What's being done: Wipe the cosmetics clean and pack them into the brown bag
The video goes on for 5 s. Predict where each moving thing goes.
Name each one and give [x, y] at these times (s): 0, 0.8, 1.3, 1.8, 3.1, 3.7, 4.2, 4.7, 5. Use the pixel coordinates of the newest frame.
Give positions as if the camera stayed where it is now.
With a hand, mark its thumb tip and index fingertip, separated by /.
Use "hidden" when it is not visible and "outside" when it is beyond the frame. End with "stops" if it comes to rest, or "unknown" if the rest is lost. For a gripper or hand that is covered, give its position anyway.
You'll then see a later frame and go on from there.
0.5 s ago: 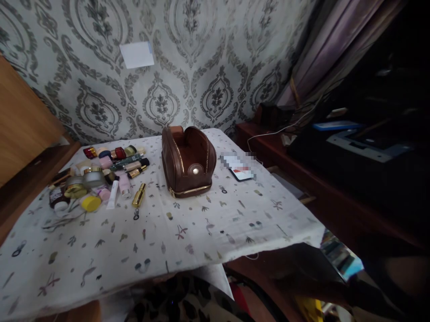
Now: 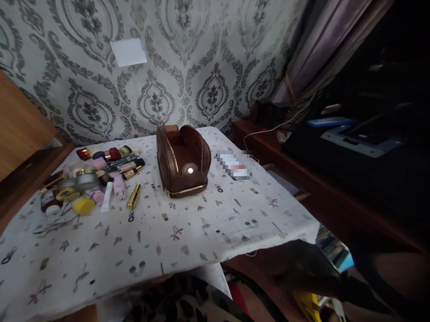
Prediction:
white wipe: [57, 221] [57, 221] [57, 221] [57, 221] [57, 221] [57, 221] [56, 202] [54, 182] hidden
slim gold bottle: [134, 197] [140, 197] [144, 197] [141, 192] [133, 194] stops
frosted jar with gold lid: [87, 179] [87, 179] [87, 179] [87, 179] [104, 178] [111, 181] stops

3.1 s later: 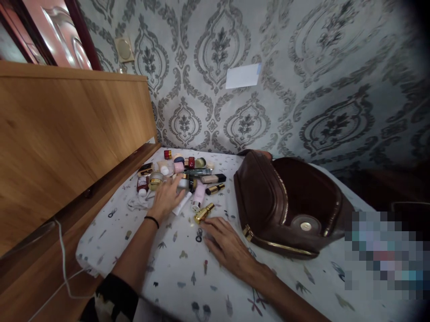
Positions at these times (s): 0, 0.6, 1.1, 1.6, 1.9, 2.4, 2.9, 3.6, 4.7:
white wipe: [138, 204] [138, 204] [144, 189] [151, 173] hidden hidden hidden [131, 175] hidden
left hand: [183, 189]/[182, 175] [170, 179]/[170, 179] [143, 196]/[143, 199] [150, 158]/[149, 159] [165, 173]/[165, 173] [161, 181]/[162, 180] [161, 169]/[162, 165] [133, 174]/[135, 173] [153, 180]/[147, 184]

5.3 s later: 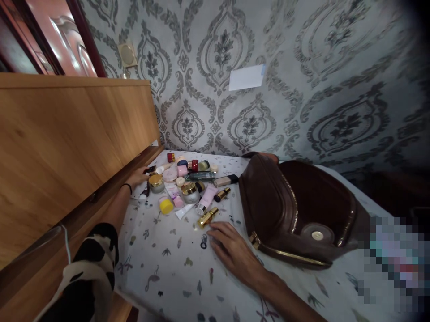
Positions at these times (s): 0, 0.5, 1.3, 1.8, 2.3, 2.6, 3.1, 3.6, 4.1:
white wipe: hidden hidden hidden [194, 227] [220, 251] [214, 247] [217, 222] [203, 215] [196, 203]
square gold and black compact: [150, 170] [153, 168] [145, 160] [198, 203] [214, 215] [224, 223] [226, 222] [215, 240] [214, 236]
left hand: [154, 173]/[152, 170] [158, 174]/[154, 169] [154, 163]/[145, 161] [206, 220]/[202, 195] [234, 224]/[241, 224] [222, 215]/[224, 204] [225, 229]/[218, 201] [206, 204]/[207, 209] [199, 199]/[202, 196]
right hand: [214, 241]/[205, 236] [213, 239]/[204, 231] [219, 177]/[218, 173] [211, 191]/[195, 192] [220, 217]/[210, 221] [215, 224]/[214, 214] [231, 215]/[214, 212] [209, 238]/[205, 221] [218, 229]/[210, 215]

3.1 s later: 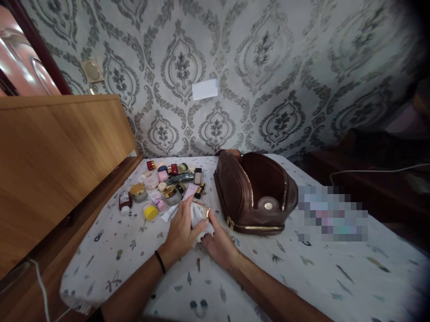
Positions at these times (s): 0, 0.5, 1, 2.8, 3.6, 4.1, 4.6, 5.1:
white wipe: [197, 215] [184, 211] [177, 202] [198, 228] [194, 216] [205, 221] [189, 217] [199, 221]
square gold and black compact: [204, 213] [194, 229] [193, 225] hidden [204, 208] [208, 205] [200, 206] [206, 213]
left hand: [204, 219]/[195, 196] [185, 201]/[186, 205] [178, 198]/[181, 195] [203, 223]/[214, 208] [201, 218]/[191, 190] [204, 224]/[208, 201] [211, 235]/[226, 219] [197, 217]/[202, 196]
right hand: [207, 206]/[194, 207] [190, 229]/[186, 216] [196, 219]/[190, 210] [201, 214]/[193, 215] [216, 200]/[206, 196] [211, 204]/[207, 200] [206, 209]/[204, 208] [209, 204]/[199, 209]

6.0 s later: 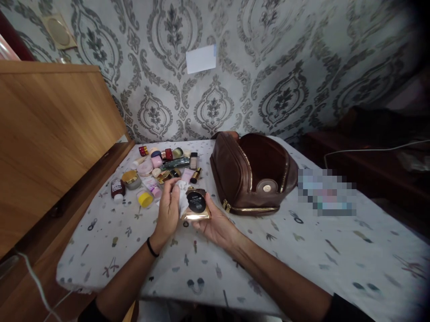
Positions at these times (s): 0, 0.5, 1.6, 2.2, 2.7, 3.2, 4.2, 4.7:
white wipe: [182, 197] [182, 199] [189, 199] [189, 199] [185, 195] [192, 204] [192, 199] [186, 199]
square gold and black compact: [196, 204] [196, 200] [197, 212] [198, 212] [195, 210] [201, 209] [196, 208] [192, 213]
left hand: [177, 184]/[182, 180] [178, 186]/[182, 183] [198, 201]/[197, 194] [195, 200]/[196, 190] [191, 195]/[192, 188] [211, 223]/[199, 185] [202, 212]/[204, 192] [193, 199]/[195, 189]
right hand: [202, 190]/[190, 202] [205, 188]/[197, 180] [192, 207]/[189, 200] [195, 209]/[187, 201] [197, 197]/[187, 204] [199, 195]/[191, 192] [199, 195]/[192, 193] [197, 198]/[197, 202]

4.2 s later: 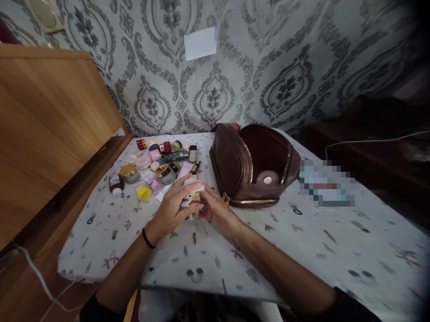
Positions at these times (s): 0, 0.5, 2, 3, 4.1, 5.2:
white wipe: [191, 192] [185, 191] [173, 189] [185, 194] [195, 193] [183, 199]
square gold and black compact: [196, 200] [191, 206] [189, 195] [198, 179] [200, 184] [194, 183]
left hand: [201, 204]/[204, 185] [192, 192]/[194, 182] [180, 182]/[181, 174] [181, 187]/[190, 169] [193, 195]/[203, 191] [185, 187]/[183, 175]
right hand: [198, 188]/[192, 186] [196, 191]/[196, 195] [196, 190]/[197, 197] [202, 186]/[206, 184] [204, 181]/[194, 184] [203, 183]/[196, 179]

